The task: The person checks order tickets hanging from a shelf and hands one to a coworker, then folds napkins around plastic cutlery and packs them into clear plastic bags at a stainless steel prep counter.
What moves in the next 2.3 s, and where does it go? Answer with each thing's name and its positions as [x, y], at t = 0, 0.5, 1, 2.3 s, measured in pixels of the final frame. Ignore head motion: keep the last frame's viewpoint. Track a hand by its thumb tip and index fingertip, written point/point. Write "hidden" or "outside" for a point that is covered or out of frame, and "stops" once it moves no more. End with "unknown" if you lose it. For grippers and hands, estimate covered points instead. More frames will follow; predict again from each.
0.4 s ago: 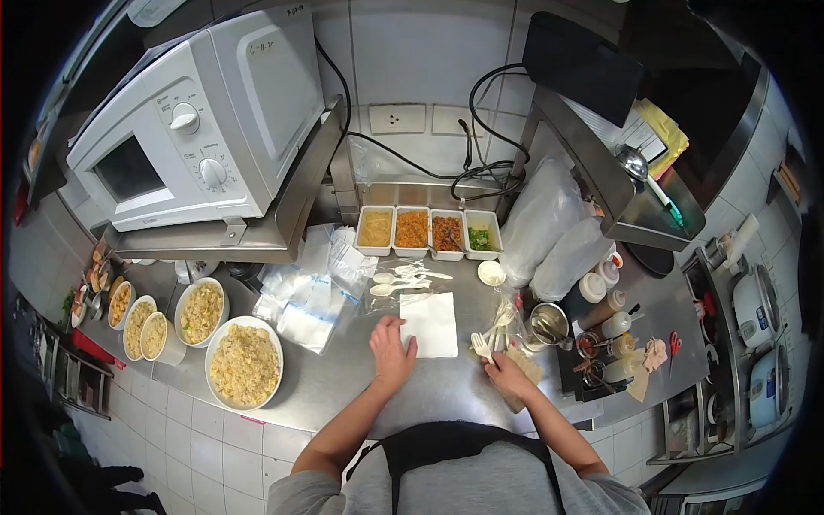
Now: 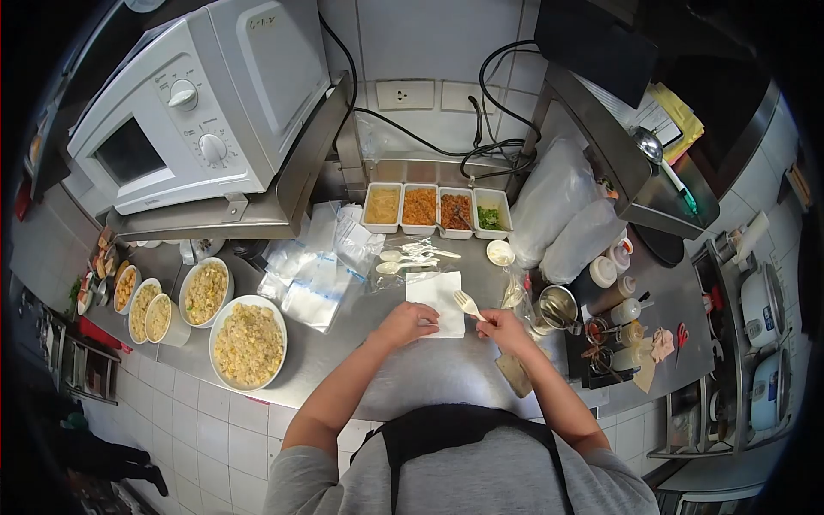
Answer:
white paper napkin: [434, 304] [437, 331] [436, 339] [435, 330]
left hand: [434, 331]/[435, 323] [434, 345]/[435, 341] [433, 340]/[433, 337] [402, 322]/[412, 300]
right hand: [478, 326]/[472, 319] [479, 330]/[474, 324] [457, 324]/[450, 315] [451, 310]/[444, 289]

